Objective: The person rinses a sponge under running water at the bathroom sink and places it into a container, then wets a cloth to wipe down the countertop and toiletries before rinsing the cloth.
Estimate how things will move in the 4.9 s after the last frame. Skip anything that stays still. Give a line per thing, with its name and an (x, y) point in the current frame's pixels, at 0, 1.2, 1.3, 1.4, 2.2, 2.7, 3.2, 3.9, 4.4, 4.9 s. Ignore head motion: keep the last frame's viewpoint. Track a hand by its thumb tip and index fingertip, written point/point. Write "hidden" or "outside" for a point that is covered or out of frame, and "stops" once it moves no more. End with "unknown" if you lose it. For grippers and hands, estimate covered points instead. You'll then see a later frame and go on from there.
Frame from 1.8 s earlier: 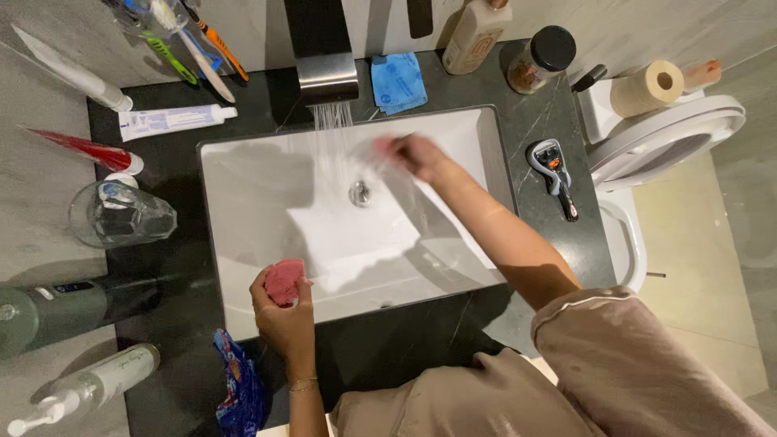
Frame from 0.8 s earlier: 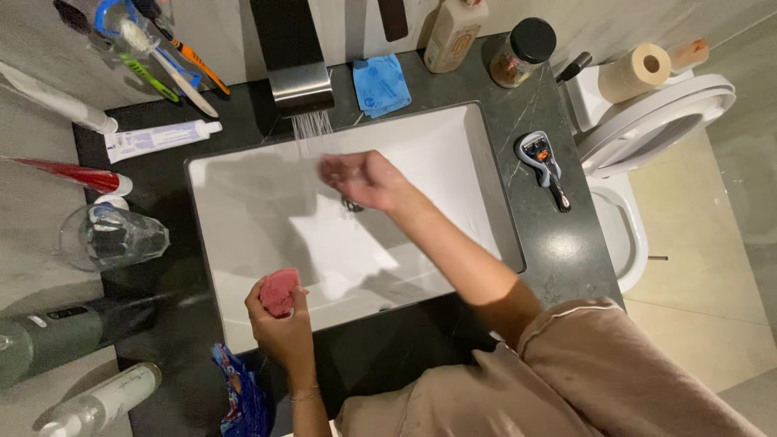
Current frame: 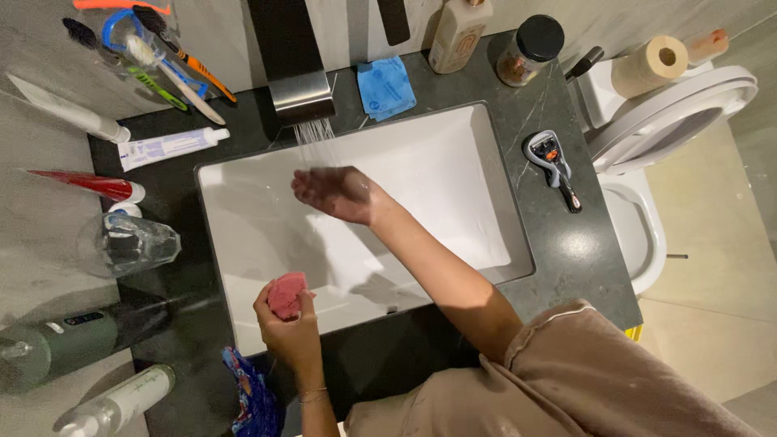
right hand: (320, 167)/(305, 171) (333, 151)/(321, 162) (388, 135)/(378, 138) (447, 111)/(443, 112) (394, 133)/(382, 135) (357, 165)/(344, 179) (378, 137)/(361, 135) (324, 188)/(308, 198) (330, 142)/(308, 140) (487, 192)/(489, 180)

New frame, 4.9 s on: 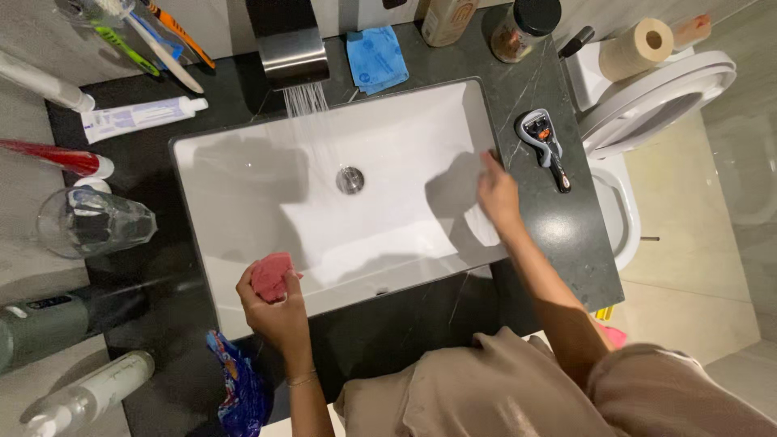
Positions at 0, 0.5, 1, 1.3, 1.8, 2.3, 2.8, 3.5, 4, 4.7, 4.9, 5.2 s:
right hand: (481, 172)/(483, 158) (315, 136)/(300, 132) (390, 138)/(373, 130) (468, 217)/(492, 190) (295, 102)/(271, 102) (320, 92)/(301, 101) (345, 173)/(344, 190) (452, 245)/(453, 250) (319, 113)/(299, 131) (462, 208)/(476, 222) (454, 181)/(457, 174) (333, 141)/(315, 147)

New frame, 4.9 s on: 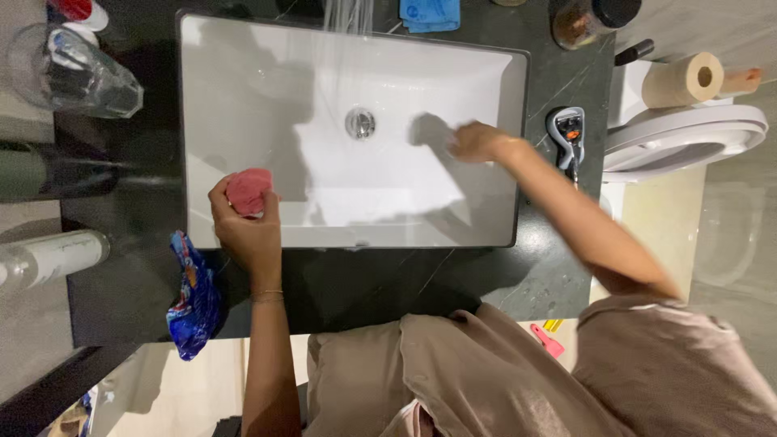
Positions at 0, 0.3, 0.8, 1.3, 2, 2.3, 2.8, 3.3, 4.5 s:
right hand: (453, 151)/(458, 145) (344, 62)/(322, 61) (409, 50)/(388, 41) (427, 158)/(419, 144) (435, 74)/(417, 74) (424, 129)/(437, 96) (435, 116)/(442, 91) (435, 114)/(445, 89) (316, 116)/(312, 132)

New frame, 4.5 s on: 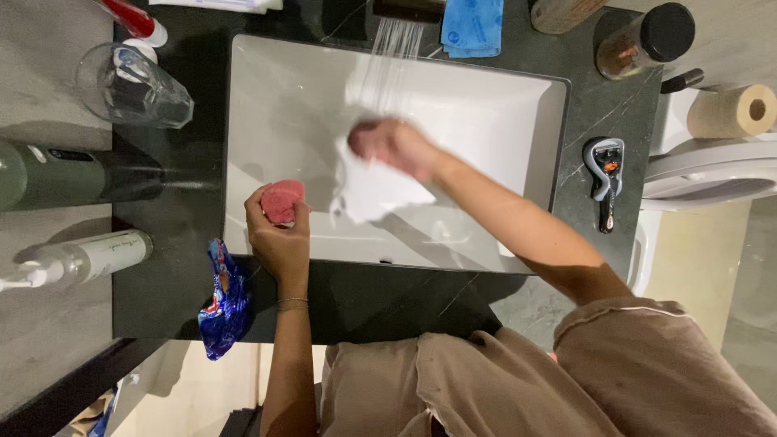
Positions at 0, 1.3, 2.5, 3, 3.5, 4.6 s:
right hand: (354, 131)/(349, 145) (370, 245)/(380, 236) (414, 46)/(391, 63) (372, 115)/(372, 137) (354, 225)/(347, 240) (410, 58)/(394, 55)

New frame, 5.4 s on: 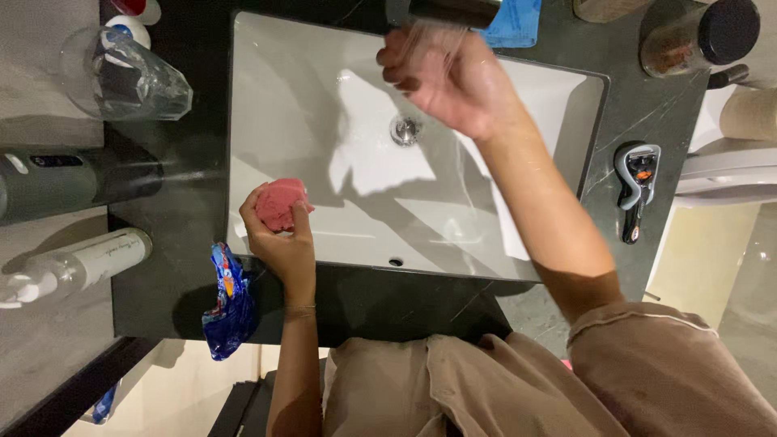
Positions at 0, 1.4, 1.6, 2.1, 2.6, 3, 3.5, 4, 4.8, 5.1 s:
pink round sponge: (280, 204) (287, 199) (285, 199) (271, 199) (283, 208) (289, 212) (300, 214) (321, 220) stops
left hand: (299, 201)/(267, 186) (305, 196)/(274, 182) (302, 197)/(272, 183) (289, 198)/(256, 187) (300, 204)/(266, 191) (306, 208)/(278, 192) (319, 215)/(286, 193) (334, 219)/(312, 201) (334, 222)/(311, 199) (337, 227)/(317, 198)
right hand: (422, 36)/(410, 45) (450, 217)/(450, 222) (425, 177)/(433, 187) (428, 43)/(423, 51) (370, 180)/(351, 185) (412, 69)/(407, 72) (342, 153)/(338, 160) (367, 93)/(359, 97) (401, 61)/(398, 60) (299, 94)/(281, 111)

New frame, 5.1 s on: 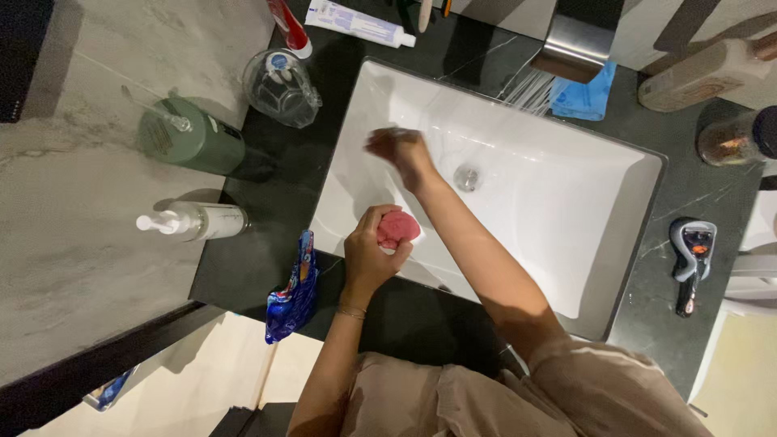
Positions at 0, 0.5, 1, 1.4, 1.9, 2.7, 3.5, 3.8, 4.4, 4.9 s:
left hand: (405, 238)/(395, 209) (400, 235)/(389, 207) (405, 235)/(390, 204) (402, 232)/(388, 201) (401, 229)/(386, 200) (402, 231)/(389, 202) (400, 227)/(386, 196) (400, 225)/(385, 192) (401, 229)/(386, 199) (399, 233)/(387, 205)
right hand: (394, 126)/(375, 136) (478, 133)/(478, 130) (392, 111)/(375, 107) (462, 158)/(454, 152) (429, 79)/(412, 71) (471, 135)/(454, 127) (452, 106)/(436, 100) (376, 70)/(368, 51) (419, 131)/(412, 147) (473, 115)/(456, 109)

